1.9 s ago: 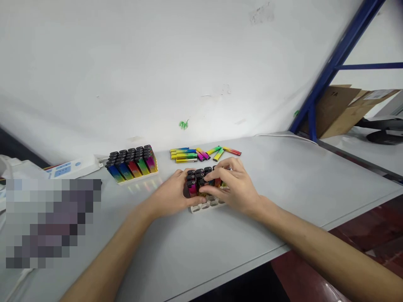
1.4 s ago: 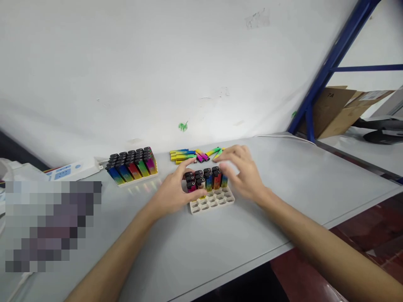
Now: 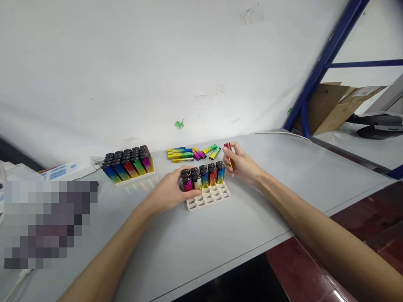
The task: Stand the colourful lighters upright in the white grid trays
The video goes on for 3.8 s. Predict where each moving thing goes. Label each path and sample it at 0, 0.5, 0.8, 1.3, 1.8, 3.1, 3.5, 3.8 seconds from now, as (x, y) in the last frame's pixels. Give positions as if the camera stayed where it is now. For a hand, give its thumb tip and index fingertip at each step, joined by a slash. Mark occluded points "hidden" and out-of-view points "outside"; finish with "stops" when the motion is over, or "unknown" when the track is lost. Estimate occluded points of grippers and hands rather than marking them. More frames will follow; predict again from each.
red-gold lighter: (229, 154) (234, 158) (234, 157) (236, 156) (229, 155) (205, 179) stops
left hand: (202, 191)/(198, 172) (202, 190)/(198, 177) (202, 190)/(197, 177) (202, 190)/(197, 177) (202, 190)/(197, 177) (202, 191)/(195, 185) stops
right hand: (224, 147)/(225, 151) (229, 149)/(234, 160) (231, 145)/(234, 159) (233, 145)/(235, 157) (229, 142)/(223, 152) (200, 184)/(204, 180) (201, 183)/(208, 179) (201, 183)/(209, 182)

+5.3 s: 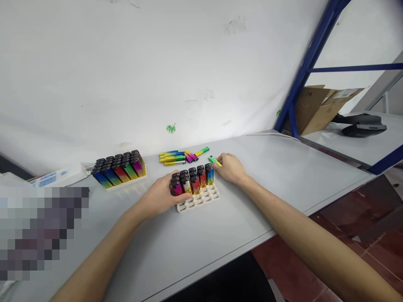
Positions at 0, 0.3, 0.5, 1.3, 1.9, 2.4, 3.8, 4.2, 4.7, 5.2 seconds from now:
green-gold lighter: (215, 162) (215, 157) (219, 151) (220, 160) (220, 158) (220, 158) (206, 180) stops
right hand: (216, 163)/(218, 162) (216, 163)/(219, 159) (216, 155)/(218, 152) (218, 149)/(220, 163) (219, 149)/(221, 163) (220, 149)/(218, 162) (207, 178)/(206, 173) (208, 177)/(207, 172) (214, 162)/(212, 157) (210, 154)/(215, 157)

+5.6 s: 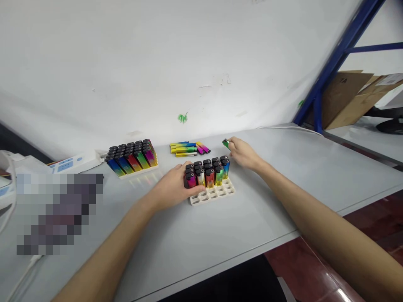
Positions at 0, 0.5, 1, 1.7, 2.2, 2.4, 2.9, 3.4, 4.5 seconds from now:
green-gold lighter: (227, 144) (229, 148) (230, 148) (228, 149) (230, 147) (228, 148) (239, 158) (228, 172) (227, 174)
magenta-gold lighter: (204, 148) (204, 148) (204, 148) (204, 148) (204, 148) (204, 148) (204, 148) (204, 148) (218, 151)
right hand: (229, 145)/(227, 149) (227, 138)/(229, 153) (228, 138)/(230, 152) (227, 140)/(228, 151) (229, 137)/(227, 150) (228, 135)/(222, 147) (237, 146)/(236, 148) (229, 172)/(234, 165) (225, 153)/(228, 152)

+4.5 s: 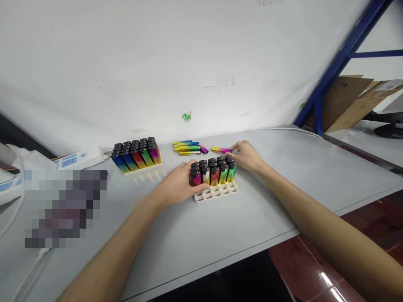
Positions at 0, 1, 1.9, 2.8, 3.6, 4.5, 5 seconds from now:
magenta-gold lighter: (221, 150) (236, 151) (236, 152) (209, 169) (198, 182) stops
magenta-gold lighter: (203, 149) (203, 149) (203, 149) (203, 149) (203, 149) (215, 152) (223, 148)
left hand: (208, 186)/(201, 174) (209, 185)/(202, 175) (209, 185)/(202, 174) (202, 192)/(202, 175) unknown
right hand: (228, 152)/(231, 151) (232, 140)/(236, 154) (232, 141)/(236, 154) (210, 175)/(215, 162) (223, 161)/(217, 158) (219, 156)/(223, 154) (224, 138)/(227, 144)

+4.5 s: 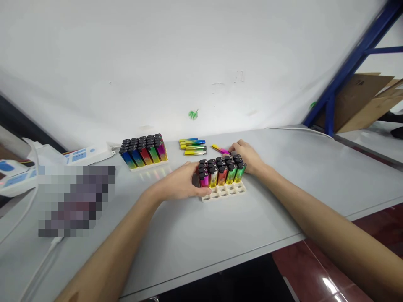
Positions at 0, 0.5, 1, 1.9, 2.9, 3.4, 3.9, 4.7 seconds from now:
magenta-gold lighter: (221, 150) (230, 146) (241, 141) (241, 146) (246, 142) (212, 177) stops
right hand: (225, 155)/(229, 153) (232, 136)/(234, 142) (242, 129)/(237, 143) (239, 134)/(242, 150) (254, 126)/(251, 132) (213, 180)/(212, 173) (214, 182)/(214, 172) (231, 161)/(229, 162)

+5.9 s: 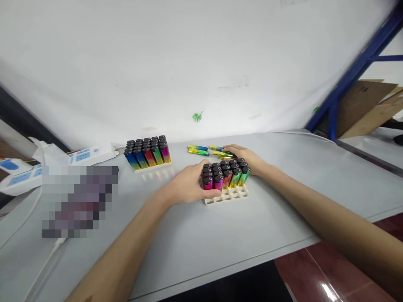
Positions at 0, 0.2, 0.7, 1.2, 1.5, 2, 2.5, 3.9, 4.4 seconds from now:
green-gold lighter: (222, 154) (227, 152) (244, 139) (253, 138) (252, 140) (254, 138) (256, 144) (257, 145) (227, 177)
blue-gold lighter: (216, 148) (223, 148) (227, 148) stops
silver-gold lighter: (226, 159) (230, 157) (238, 158) (238, 158) (238, 158) (238, 158) (238, 158) (238, 158) hidden
left hand: (222, 194)/(213, 177) (222, 193)/(213, 178) (220, 191)/(212, 176) (221, 191)/(214, 175) (220, 191)/(213, 176) (221, 190)/(214, 175) (222, 191)/(214, 176) (221, 190)/(214, 165) (217, 184)/(211, 162)
right hand: (226, 159)/(220, 152) (232, 159)/(226, 151) (243, 143)/(242, 140) (246, 139)/(247, 139) (248, 136)/(246, 141) (252, 131)/(252, 138) (255, 133)/(258, 148) (258, 131)/(254, 133) (225, 176)/(231, 167)

